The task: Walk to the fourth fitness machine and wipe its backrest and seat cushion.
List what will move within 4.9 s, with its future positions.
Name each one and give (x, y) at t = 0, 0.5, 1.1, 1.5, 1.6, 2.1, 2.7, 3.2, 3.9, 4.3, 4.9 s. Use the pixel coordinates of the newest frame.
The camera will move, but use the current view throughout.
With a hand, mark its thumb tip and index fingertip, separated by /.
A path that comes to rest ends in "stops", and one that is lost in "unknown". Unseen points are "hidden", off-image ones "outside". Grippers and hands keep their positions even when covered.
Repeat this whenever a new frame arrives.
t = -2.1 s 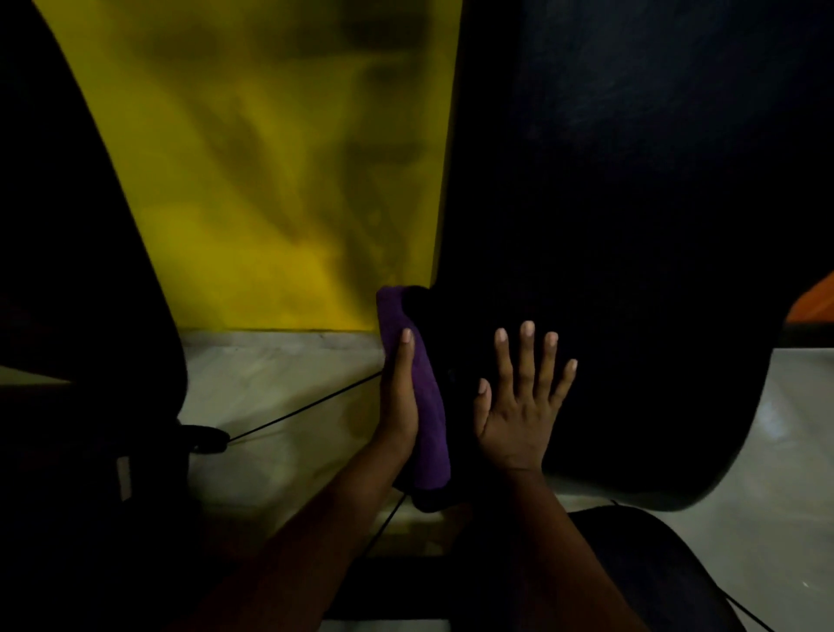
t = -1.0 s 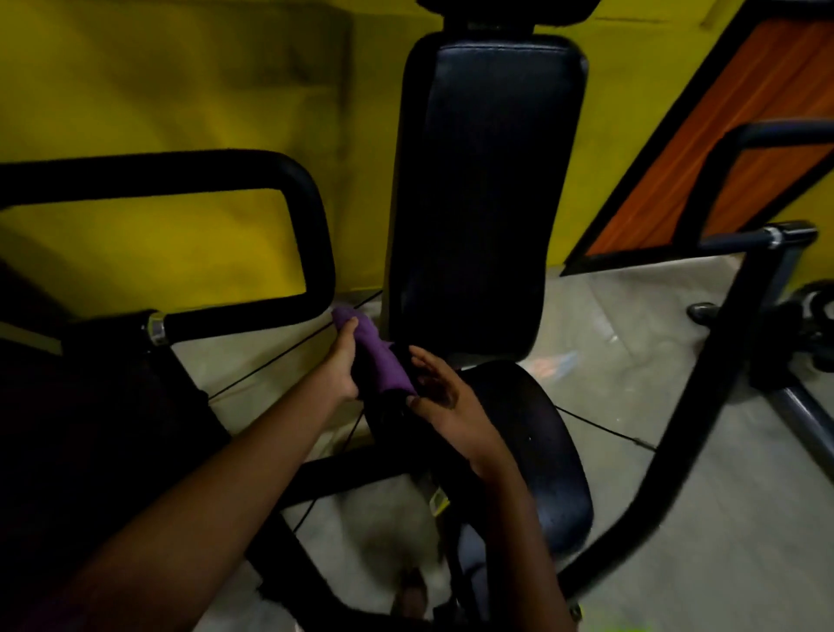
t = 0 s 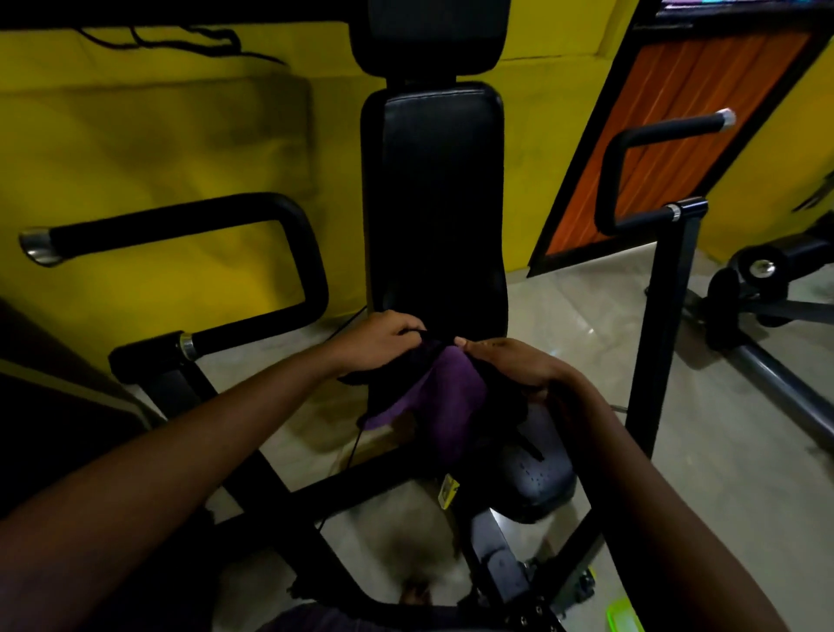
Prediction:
purple and black cleaning cloth: (440, 397) (466, 387) (418, 375) (380, 363) (401, 358) (420, 307) (424, 269) (406, 308) (440, 199) (413, 137) (473, 163)
left hand: (419, 336)/(432, 347) (443, 362)/(452, 337) (425, 318)/(431, 323) (395, 331)/(443, 294) (383, 326)/(428, 322) (426, 270)/(432, 280) (402, 210)/(405, 219) (424, 261)/(422, 261) (390, 121)/(352, 100) (397, 104)/(376, 99) (406, 130)/(364, 94)
right hand: (452, 338)/(442, 365) (451, 341)/(450, 350) (435, 346)/(423, 333) (454, 339)/(449, 315) (469, 333)/(459, 312) (401, 329)/(406, 312) (420, 289)/(445, 248) (448, 278)/(458, 269) (453, 178)/(483, 187) (400, 110)/(431, 96) (459, 140)/(490, 143)

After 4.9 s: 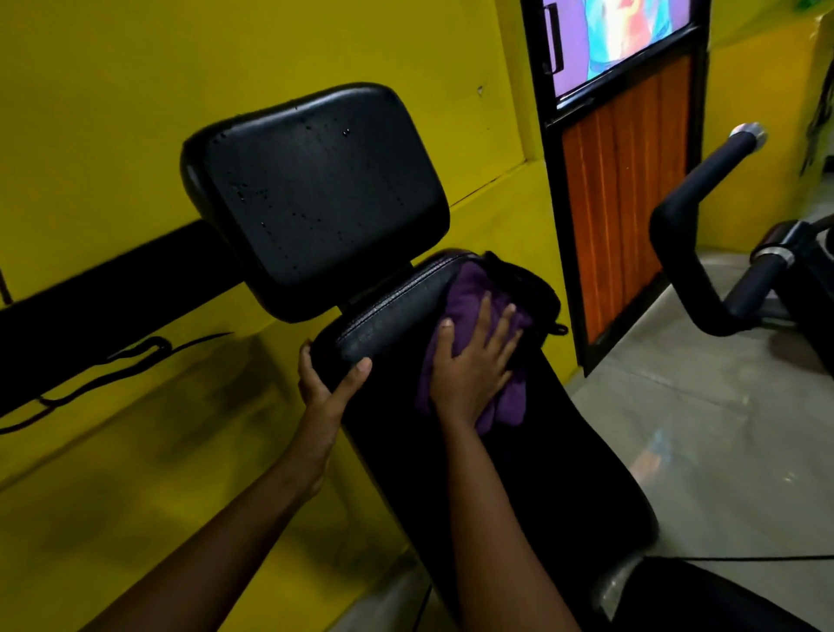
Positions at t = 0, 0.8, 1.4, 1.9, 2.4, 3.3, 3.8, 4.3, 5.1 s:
purple and black cleaning cloth: (485, 341) (519, 476) (547, 440) (563, 511) (577, 571) (581, 596) (585, 619) (513, 464) (239, 155)
left hand: (377, 364)/(307, 338) (425, 468)/(388, 464) (461, 507)/(409, 506) (475, 539)/(426, 528) (485, 564)/(435, 542) (486, 564)/(429, 545) (448, 573)/(400, 558) (254, 412)/(251, 397) (159, 154)/(223, 176)
right hand: (452, 326)/(492, 305) (511, 453)/(534, 439) (530, 427)/(559, 410) unknown

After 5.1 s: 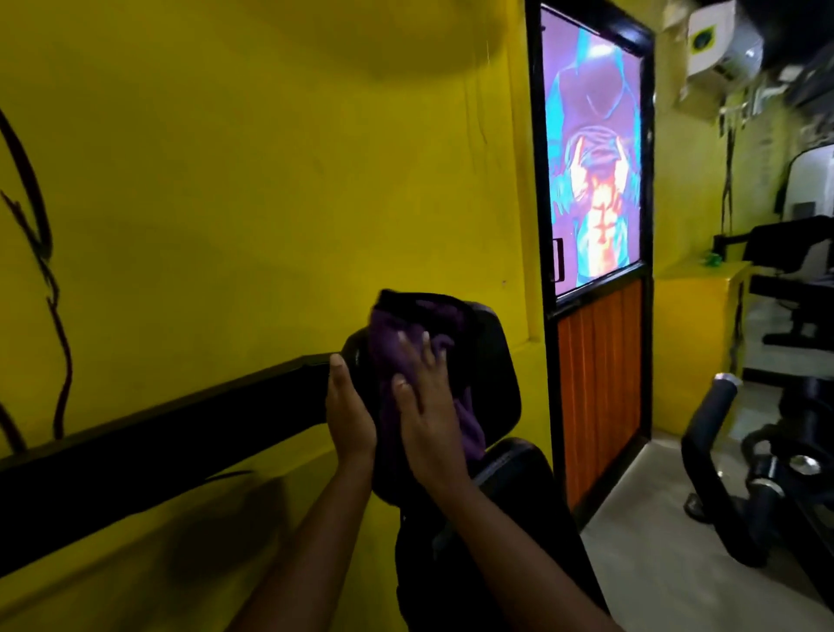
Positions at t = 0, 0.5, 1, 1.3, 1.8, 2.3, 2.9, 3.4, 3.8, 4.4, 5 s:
purple and black cleaning cloth: (424, 371) (472, 357) (496, 347) (429, 354) (478, 321) (502, 379) (507, 419) (498, 427) (448, 463) (415, 445) (491, 403)
left hand: (339, 347)/(350, 351) (341, 363)/(335, 353) (342, 365)/(361, 353) (344, 356)/(344, 352) (349, 363)/(351, 355) (351, 363)/(363, 366) (347, 364)/(349, 359) (348, 360)/(341, 358) (351, 355)/(353, 359) (287, 402)/(322, 396) (339, 374)/(351, 374)
right hand: (391, 373)/(406, 327) (422, 346)/(442, 306) (472, 324)/(484, 297) (385, 354)/(380, 312) (446, 291)/(445, 292) (500, 355)/(507, 345) (495, 387)/(529, 385) (492, 396)/(526, 394) (397, 458)/(418, 413) (361, 466)/(355, 429) (458, 375)/(476, 346)

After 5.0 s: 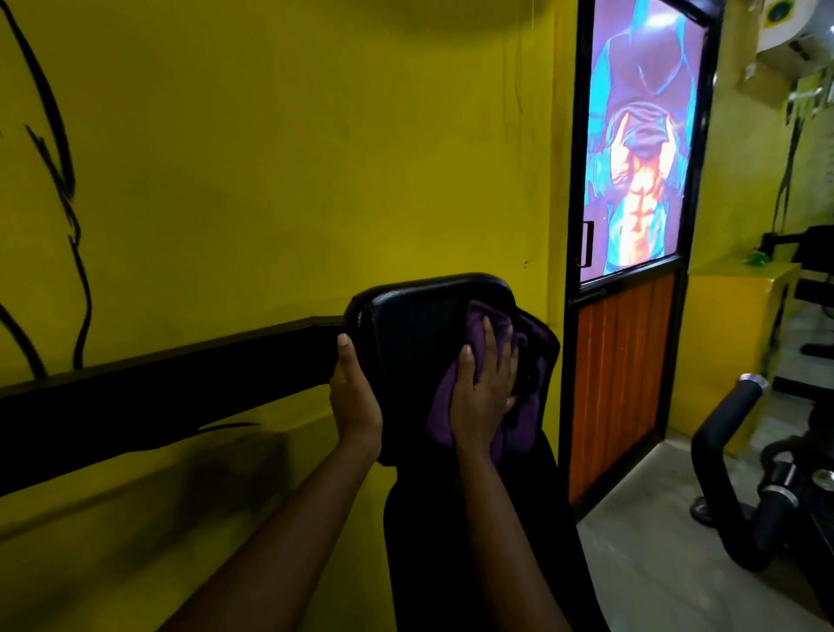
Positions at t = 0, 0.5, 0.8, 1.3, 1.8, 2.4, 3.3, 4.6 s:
purple and black cleaning cloth: (495, 378) (502, 359) (498, 409) (557, 549) outside outside outside outside
left hand: (341, 332)/(356, 336) (344, 337)/(355, 339) (345, 342)/(353, 340) (373, 531)/(368, 516) outside outside outside outside
right hand: (464, 346)/(485, 318) (469, 329)/(488, 302) (488, 390)/(500, 356) (577, 539)/(569, 486) outside outside outside outside

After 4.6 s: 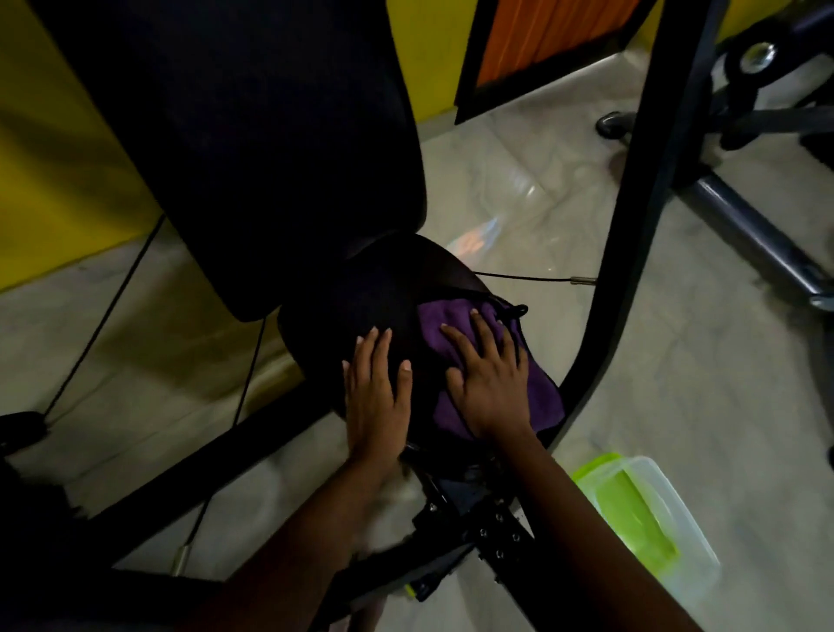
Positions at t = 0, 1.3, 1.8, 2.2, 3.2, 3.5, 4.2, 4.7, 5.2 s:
purple and black cleaning cloth: (485, 367) (456, 265) (514, 347) (525, 384) (350, 564) (419, 488) (314, 389) (306, 375) (283, 356)
left hand: (405, 359)/(387, 329) (431, 317)/(420, 285) (439, 317)/(422, 284) (442, 366)/(440, 330) unknown
right hand: (449, 369)/(450, 331) (454, 267)/(448, 239) (513, 336)/(520, 307) (528, 374)/(540, 358) (336, 530)/(327, 486) (435, 418)/(430, 372) (436, 412)/(431, 368) (330, 324)/(336, 294) (326, 324)/(333, 296)

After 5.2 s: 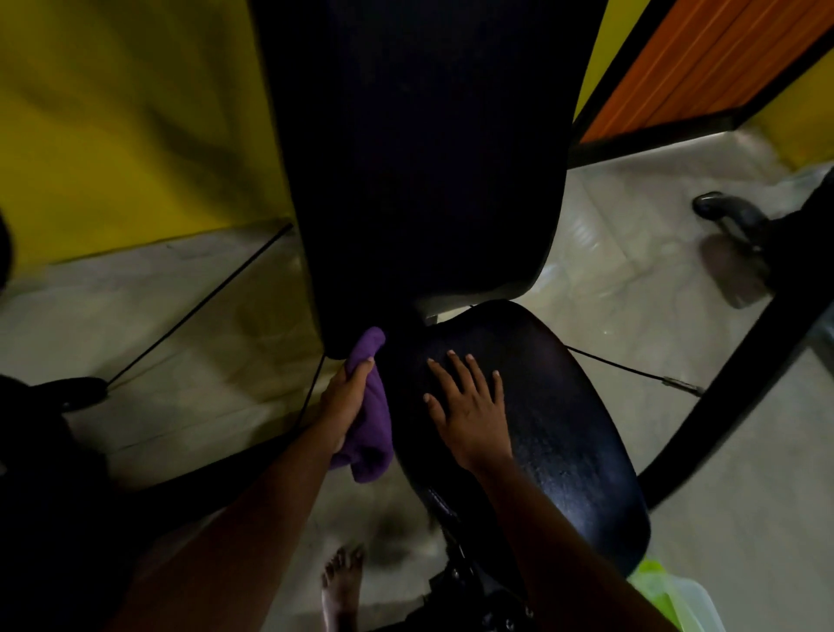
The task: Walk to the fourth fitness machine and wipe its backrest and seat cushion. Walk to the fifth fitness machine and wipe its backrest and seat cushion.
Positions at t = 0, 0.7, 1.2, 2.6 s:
purple and black cleaning cloth: (365, 407) outside hidden hidden
left hand: (368, 356)/(361, 363) outside unknown
right hand: (426, 396)/(432, 359) outside unknown

